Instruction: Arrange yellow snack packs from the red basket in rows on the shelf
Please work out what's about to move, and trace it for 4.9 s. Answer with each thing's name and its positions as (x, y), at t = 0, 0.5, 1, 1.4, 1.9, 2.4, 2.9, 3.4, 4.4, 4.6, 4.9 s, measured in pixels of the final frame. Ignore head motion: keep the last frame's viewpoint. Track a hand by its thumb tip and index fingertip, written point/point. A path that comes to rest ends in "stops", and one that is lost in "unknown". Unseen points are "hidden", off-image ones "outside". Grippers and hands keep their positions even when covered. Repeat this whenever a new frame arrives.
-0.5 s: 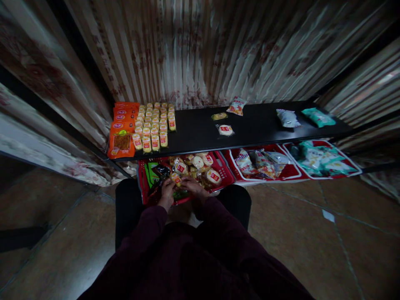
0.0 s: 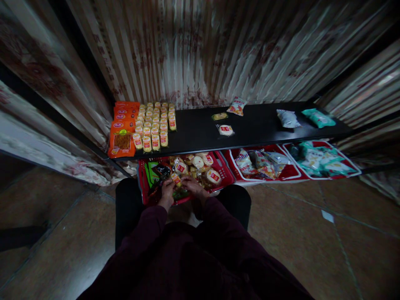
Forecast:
yellow snack pack with red label: (176, 178) (175, 179) (174, 179) (175, 180) (174, 179) (178, 177) (179, 177) (180, 175) (181, 152) (181, 148) (180, 141)
left hand: (176, 181)/(172, 182) (178, 180)/(174, 181) (177, 181)/(175, 180) (175, 183)/(174, 180) (174, 183)/(173, 178) (178, 183)/(177, 176) (179, 183)/(177, 178) (179, 182)/(177, 174) (180, 161)/(180, 156) (178, 158)/(179, 153) (176, 151)/(178, 145)
right hand: (180, 183)/(182, 181) (180, 182)/(181, 181) (181, 181)/(178, 180) (180, 181)/(178, 180) (178, 182)/(176, 180) (179, 180)/(178, 180) (179, 181)/(178, 179) (180, 179)/(179, 175) (185, 158)/(182, 151) (185, 154)/(183, 148) (183, 147)/(181, 142)

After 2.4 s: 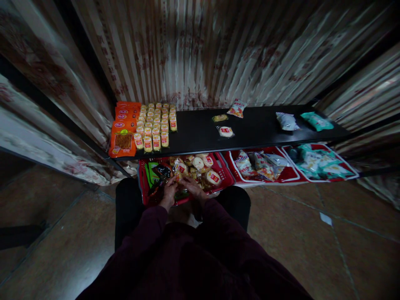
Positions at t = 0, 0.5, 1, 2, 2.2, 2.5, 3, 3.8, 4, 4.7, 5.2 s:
yellow snack pack with red label: (178, 178) (179, 177) (180, 175) (182, 152) (182, 149) (181, 142) (180, 134) (175, 127) stops
left hand: (179, 183)/(177, 177) (180, 183)/(177, 178) (180, 182)/(177, 175) (180, 162)/(180, 157) (179, 158)/(180, 153) (177, 151)/(178, 146) (177, 143)/(179, 137) (178, 136)/(177, 132) (179, 136)/(178, 132) (178, 134)/(178, 130) (179, 134)/(176, 130)
right hand: (180, 180)/(178, 180) (179, 181)/(178, 179) (181, 179)/(179, 175) (185, 158)/(183, 152) (186, 155)/(183, 149) (184, 147)/(182, 143) (183, 138)/(182, 135) (179, 133)/(178, 131) (178, 134)/(177, 132) (179, 130)/(178, 126) (177, 129)/(177, 126)

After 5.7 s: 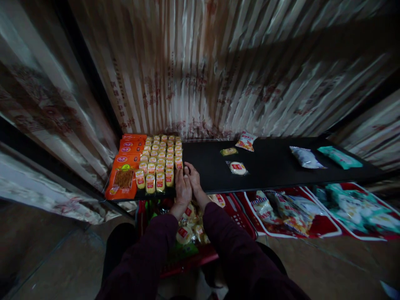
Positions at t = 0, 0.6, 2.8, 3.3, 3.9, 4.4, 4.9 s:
left hand: (185, 175)/(184, 168) (189, 198)/(189, 187) (200, 240)/(200, 236) unknown
right hand: (186, 167)/(184, 163) (188, 185)/(184, 182) (198, 237)/(197, 233) (197, 236)/(197, 232) (197, 228)/(192, 225) (191, 229)/(188, 222) (191, 232)/(189, 220)

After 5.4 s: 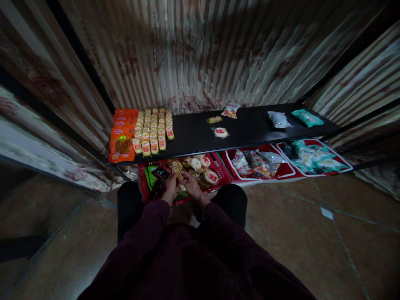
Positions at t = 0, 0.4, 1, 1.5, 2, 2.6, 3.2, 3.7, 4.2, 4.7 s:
yellow snack pack with red label: (179, 174) (177, 178) (177, 177) (176, 177) (177, 178) (180, 175) (182, 172) (183, 164) (180, 152) (177, 144)
left hand: (178, 174)/(177, 174) (176, 174)/(175, 173) (177, 177)/(176, 174) (176, 177)/(175, 175) (176, 176)/(175, 175) (179, 175)/(176, 172) (182, 175)/(179, 170) (182, 167)/(179, 165) (177, 157)/(177, 153) (173, 153)/(176, 147)
right hand: (180, 179)/(179, 173) (181, 180)/(178, 175) (183, 177)/(179, 173) (182, 177)/(178, 173) (179, 179)/(178, 174) (181, 179)/(181, 172) (187, 176)/(185, 170) (187, 169)/(186, 164) (184, 157)/(182, 153) (181, 149)/(179, 144)

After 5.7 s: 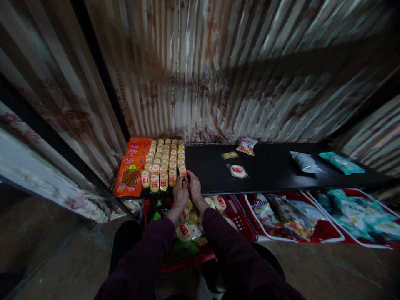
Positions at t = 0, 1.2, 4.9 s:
left hand: (186, 182)/(185, 176) (187, 182)/(185, 174) (184, 215)/(184, 215)

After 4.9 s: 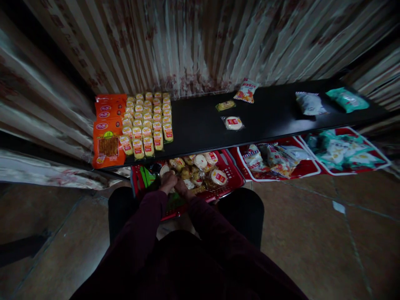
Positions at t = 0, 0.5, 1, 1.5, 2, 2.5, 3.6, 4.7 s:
yellow snack pack with red label: hidden (172, 172) (171, 171) (174, 169) (174, 170) (176, 171) (182, 170) (180, 175)
left hand: (177, 174)/(178, 173) (170, 178)/(172, 171) (171, 174)/(171, 171) (173, 172)/(174, 166) (172, 175)/(172, 167) (175, 176)/(175, 167) (176, 175)/(179, 172) (179, 177)/(179, 176)

